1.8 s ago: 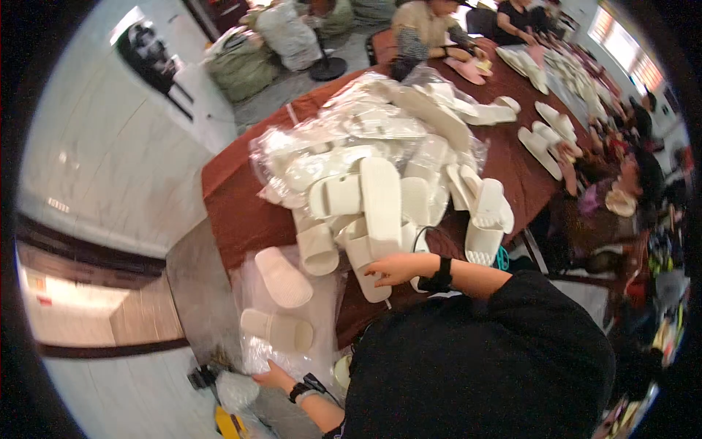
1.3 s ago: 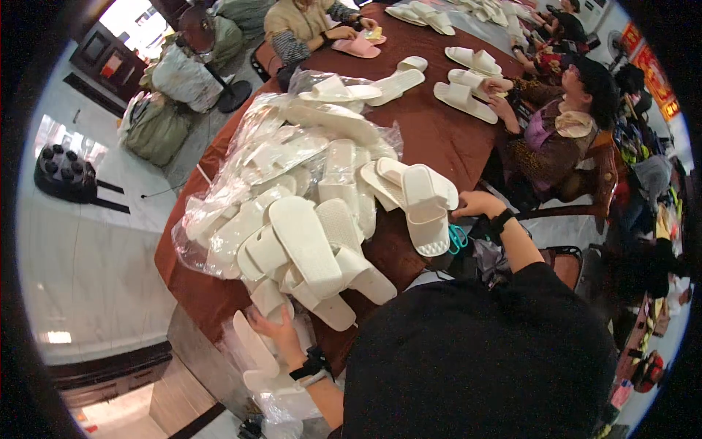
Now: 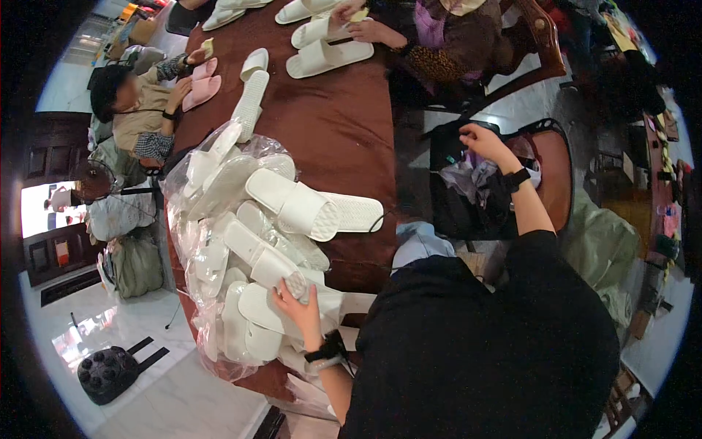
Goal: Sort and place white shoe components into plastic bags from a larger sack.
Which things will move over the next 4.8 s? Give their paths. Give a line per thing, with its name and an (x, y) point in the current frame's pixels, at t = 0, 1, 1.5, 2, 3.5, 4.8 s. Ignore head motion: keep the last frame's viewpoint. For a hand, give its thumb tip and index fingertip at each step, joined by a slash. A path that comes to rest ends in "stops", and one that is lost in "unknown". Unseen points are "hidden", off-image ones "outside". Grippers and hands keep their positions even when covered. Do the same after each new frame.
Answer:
stack of clear plastic bags: (313, 395) (313, 395) (338, 401) (343, 408) (333, 423) outside
white slipper: (263, 258) (288, 315) stops
white slipper: (292, 204) (294, 170) (297, 182) hidden hidden hidden
left hand: (312, 287)/(278, 280) (325, 260)/(292, 249) (363, 417)/(369, 423) (388, 377)/(379, 384) (351, 381)/(352, 382) outside
right hand: (462, 139)/(461, 131) (329, 159)/(319, 164) (329, 200)/(321, 184) (332, 381)/(317, 370) (354, 359)/(335, 361) (297, 398)/(315, 399)

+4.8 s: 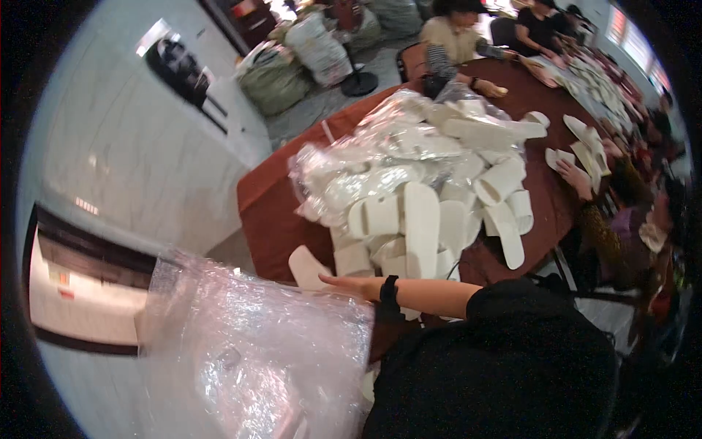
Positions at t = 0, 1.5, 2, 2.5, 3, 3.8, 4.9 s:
stack of clear plastic bags: (258, 351) (510, 150) (604, 83) (593, 123) (575, 123) stops
left hand: (268, 407)/(264, 400) (389, 228)/(385, 213) (441, 167)/(430, 151) (366, 265)/(354, 262) (362, 284)/(338, 284) (336, 292)/(332, 272) (329, 211)/(295, 183)
right hand: (322, 277)/(315, 299) (513, 201)/(506, 195) (588, 127)/(584, 123) (569, 151)/(573, 152) (560, 166)/(553, 167) (449, 259)/(438, 258) (442, 294)/(430, 236)

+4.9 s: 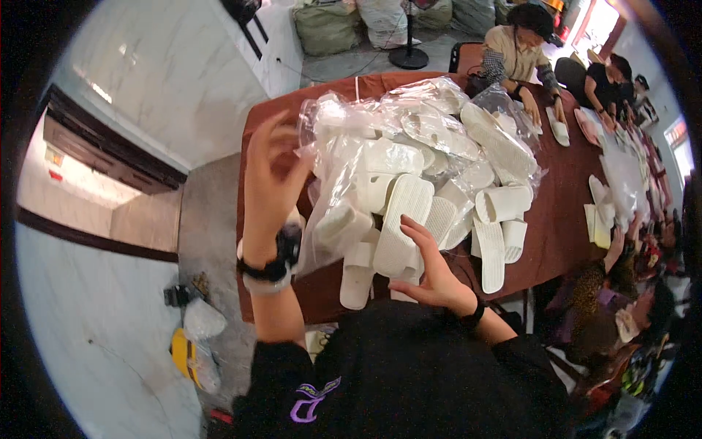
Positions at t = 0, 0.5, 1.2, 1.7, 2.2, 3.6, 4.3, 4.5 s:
clear plastic bag: (335, 203) (384, 251) (315, 291) (313, 237) (331, 237) (337, 257) (351, 257) (355, 251)
clear plastic bag: hidden hidden hidden (401, 227) (386, 225) (386, 225) hidden hidden
clear plastic bag: hidden hidden hidden hidden (472, 202) (470, 202) (495, 132) (494, 80)
left hand: (307, 166)/(283, 128) (356, 285)/(348, 252) (273, 227)/(277, 212) (284, 241)/(287, 232) (286, 254)/(280, 244) (295, 273)/(292, 258) (307, 268)/(302, 248) (313, 262)/(306, 236)
right hand: (393, 288)/(403, 227) (413, 216)/(429, 196) (401, 254)/(409, 198) (429, 200)/(433, 200) (448, 210)/(454, 195) (422, 197)/(424, 178) (511, 124)/(504, 117) (519, 125)/(507, 117)

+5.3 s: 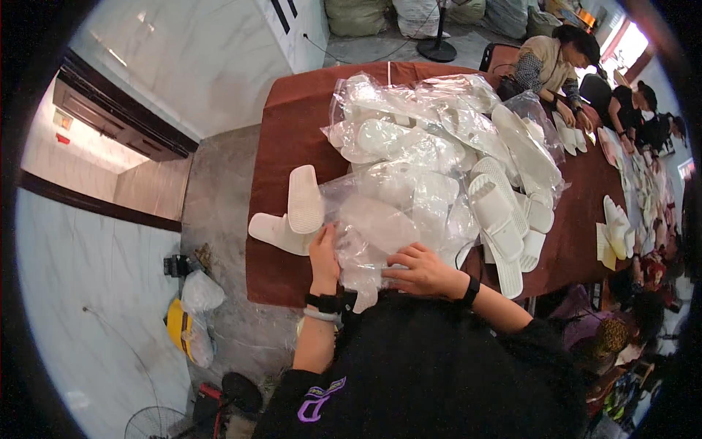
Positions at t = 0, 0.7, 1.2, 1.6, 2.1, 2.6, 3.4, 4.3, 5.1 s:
clear plastic bag: (373, 236) (373, 241) (371, 238) (372, 233) (363, 231) (353, 245) (350, 232) (356, 244) (350, 247)
clear plastic bag: (400, 209) (390, 214) (393, 214) (384, 208) (387, 208) (375, 226) hidden hidden hidden
clear plastic bag: (389, 137) (389, 137) (389, 137) (389, 137) (389, 137) (389, 137) (392, 124) (475, 107) (356, 224)
left hand: (330, 226)/(338, 222) (330, 225)/(339, 219) (332, 228)/(340, 225) (328, 222)/(331, 220) (320, 227)/(324, 225) (302, 253)/(302, 249) (292, 255)/(264, 241) (311, 256)/(296, 230) (291, 244)/(300, 234)
right hand: (397, 287)/(382, 272) (416, 272)/(403, 267) (401, 261)/(388, 260) (403, 285)/(384, 277) (404, 256)/(398, 240) (431, 217)/(427, 209) (446, 125)/(442, 134) (424, 164)/(426, 154) (391, 190)/(403, 164)

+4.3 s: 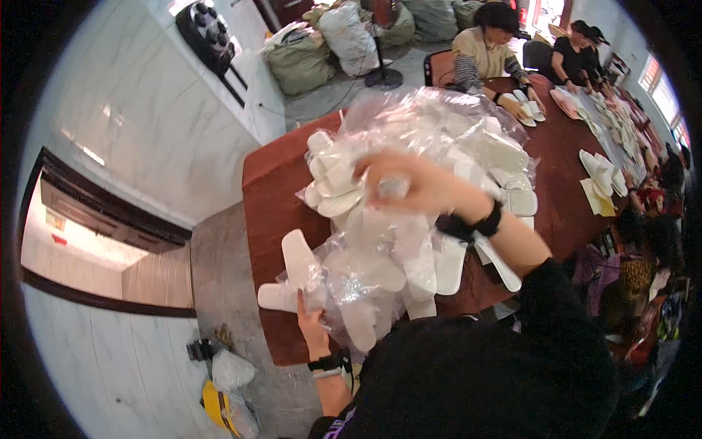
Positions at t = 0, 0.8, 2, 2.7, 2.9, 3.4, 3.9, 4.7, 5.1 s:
clear plastic bag: (411, 137) (350, 271) (360, 264) hidden hidden hidden hidden hidden hidden
clear plastic bag: hidden hidden hidden (407, 142) (399, 134) (438, 111) (408, 70) (435, 224) (435, 224)
clear plastic bag: hidden hidden hidden hidden hidden hidden hidden (441, 153) (427, 162)
left hand: (319, 310)/(300, 289) (298, 303)/(304, 293) (291, 306)/(296, 297) (297, 305)/(287, 305) (302, 315)/(301, 315) (305, 300)/(296, 284) (307, 304)/(301, 290) (304, 298)/(300, 284) (306, 297)/(301, 282)
right hand: (380, 206)/(380, 196) (371, 231)/(375, 205) (389, 205)/(392, 190) (394, 160)/(391, 151) (401, 157)/(398, 152) (435, 79)/(429, 70) (441, 33)/(436, 22) (495, 190)/(482, 169) (450, 211)/(451, 203)

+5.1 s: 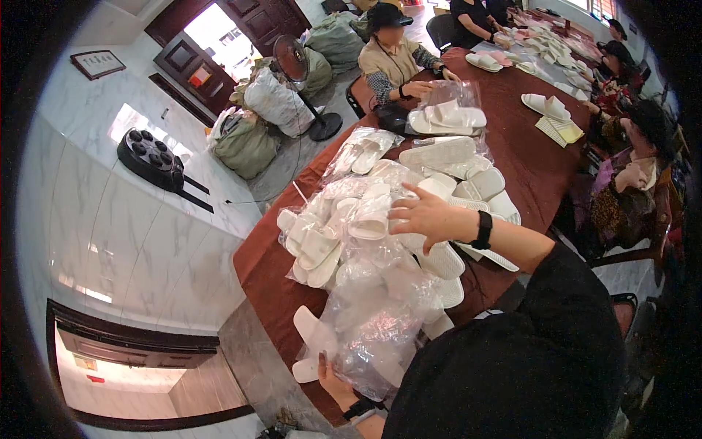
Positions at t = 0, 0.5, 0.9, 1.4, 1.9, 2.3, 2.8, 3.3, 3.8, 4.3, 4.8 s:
clear plastic bag: (373, 329) (373, 331) (369, 342) (348, 331) (360, 330) (358, 334) (351, 336) (355, 341) (353, 331) (352, 337) (366, 319)
clear plastic bag: (367, 209) (320, 183) (276, 258) (339, 318) (355, 318) (358, 317) hidden hidden hidden hidden hidden
white slipper: hidden hidden hidden (371, 212) (371, 212) (371, 212) (371, 212) (396, 197) (405, 173) (405, 179) (405, 179)
left hand: (329, 363)/(321, 352) (331, 361)/(323, 351) (328, 366)/(318, 356) (316, 376)/(320, 362) (320, 368)/(325, 356) (316, 370)/(322, 358) (316, 372)/(314, 363) (316, 383)/(316, 376) (313, 373)/(304, 370) (317, 383)/(309, 385) (333, 367)/(320, 358)
right hand: (409, 240)/(407, 233) (311, 125)/(312, 115) (339, 315)/(327, 310) (369, 392)/(343, 383) (398, 365)/(379, 371) (401, 301)/(396, 298) (376, 280)/(369, 282) (402, 245)/(400, 217) (418, 209)/(416, 196) (405, 232)/(401, 208) (435, 212)/(440, 214)

